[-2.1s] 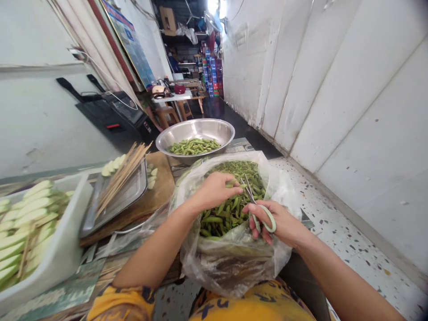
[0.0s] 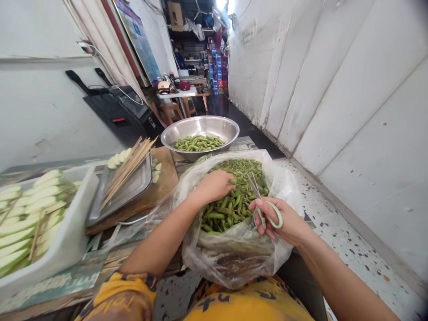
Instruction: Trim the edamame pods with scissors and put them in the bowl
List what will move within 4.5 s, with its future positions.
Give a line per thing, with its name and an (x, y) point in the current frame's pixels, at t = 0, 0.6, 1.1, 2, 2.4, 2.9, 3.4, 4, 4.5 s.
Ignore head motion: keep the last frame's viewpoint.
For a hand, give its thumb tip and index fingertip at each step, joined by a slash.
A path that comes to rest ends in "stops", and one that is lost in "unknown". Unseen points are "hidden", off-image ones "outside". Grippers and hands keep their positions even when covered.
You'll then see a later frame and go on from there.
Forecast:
handful of green edamame pods: (233, 181) (237, 178) (238, 180) (238, 178) (184, 112) hidden hidden hidden hidden
left hand: (234, 187)/(234, 188) (248, 184)/(242, 191) (251, 185)/(241, 192) (253, 181)/(247, 185) (190, 120)/(183, 113) (242, 195)/(235, 193) (244, 180)/(242, 182) (235, 193)/(228, 193) (246, 182)/(246, 187)
right hand: (254, 199)/(251, 211) (247, 205)/(250, 215) (248, 206)/(253, 217) (251, 199)/(254, 213) (252, 201)/(250, 211) (253, 202)/(251, 210) (251, 200)/(249, 210) (254, 200)/(250, 209) (251, 201)/(252, 214)

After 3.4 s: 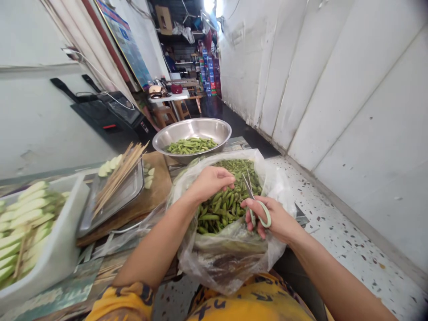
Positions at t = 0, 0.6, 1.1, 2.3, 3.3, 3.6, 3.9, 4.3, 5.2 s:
handful of green edamame pods: (231, 185) (233, 185) (235, 184) (239, 181) hidden hidden (233, 179) (238, 181) (234, 175)
left hand: (237, 180)/(235, 182) (229, 194)/(223, 194) (239, 181)/(239, 186) (238, 182)/(234, 180) (221, 185)/(219, 188) (222, 195)/(224, 193) (234, 182)/(234, 181) (239, 182)/(240, 182) (236, 173)/(229, 176)

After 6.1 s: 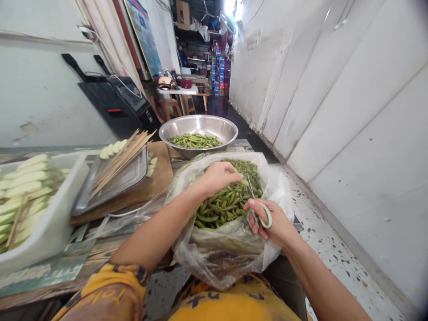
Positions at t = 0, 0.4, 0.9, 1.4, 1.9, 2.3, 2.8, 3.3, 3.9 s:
handful of green edamame pods: (243, 180) (231, 177) (232, 183) (239, 180) (235, 173) (240, 174) (241, 176) hidden hidden
left hand: (244, 176)/(235, 178) (234, 181)/(234, 183) (234, 188)/(232, 190) (245, 184)/(241, 189) (244, 168)/(239, 171) (244, 172)/(241, 175) (244, 174)/(243, 180) unknown

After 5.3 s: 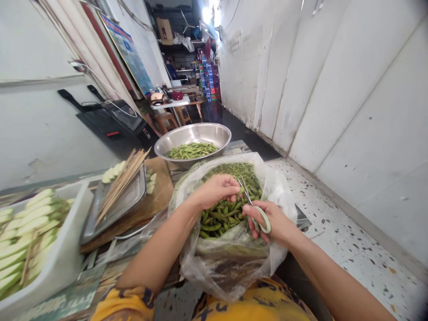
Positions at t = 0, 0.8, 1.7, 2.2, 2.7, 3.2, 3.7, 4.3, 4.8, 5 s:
left hand: (244, 191)/(239, 191) (242, 180)/(237, 181) (248, 188)/(240, 188) (185, 149)/(182, 141) (215, 189)/(222, 186) (214, 205)/(207, 192) (212, 208)/(211, 186) (212, 204)/(213, 189) (232, 190)/(234, 174) (233, 181)/(235, 165)
right hand: (240, 208)/(246, 219) (243, 204)/(247, 216) (243, 204)/(247, 216) (241, 212)/(248, 221) (242, 212)/(247, 221) (242, 213)/(249, 223) (242, 214)/(250, 223) (243, 214)/(250, 222) (248, 211)/(250, 219) (249, 208)/(251, 218)

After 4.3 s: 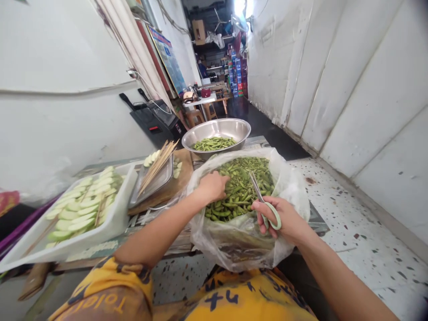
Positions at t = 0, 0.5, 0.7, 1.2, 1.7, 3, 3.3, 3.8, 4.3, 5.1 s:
handful of green edamame pods: hidden hidden hidden hidden (255, 161) (245, 164) (253, 179) (255, 179) (238, 166) (244, 175)
left hand: (224, 194)/(227, 180) (244, 183)/(247, 169) (244, 174)/(249, 160) (267, 180)/(262, 174) (253, 168)/(257, 170) (250, 170)/(248, 170) (253, 171)/(245, 171) (258, 182)/(253, 181) (241, 172)/(243, 172) (248, 179)/(248, 177)
right hand: (249, 205)/(255, 214) (254, 202)/(256, 211) (255, 200)/(258, 211) (258, 198)/(258, 205) (256, 196)/(256, 204) (253, 195)/(255, 208) (255, 193)/(254, 204) (257, 192)/(253, 202) (253, 194)/(255, 205) (252, 195)/(254, 206)

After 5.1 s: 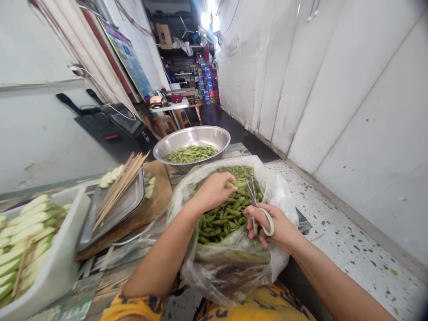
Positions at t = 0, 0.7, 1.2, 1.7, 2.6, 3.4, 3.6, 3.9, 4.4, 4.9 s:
left hand: (237, 189)/(236, 187) (243, 191)/(240, 193) (241, 176)/(234, 182) unknown

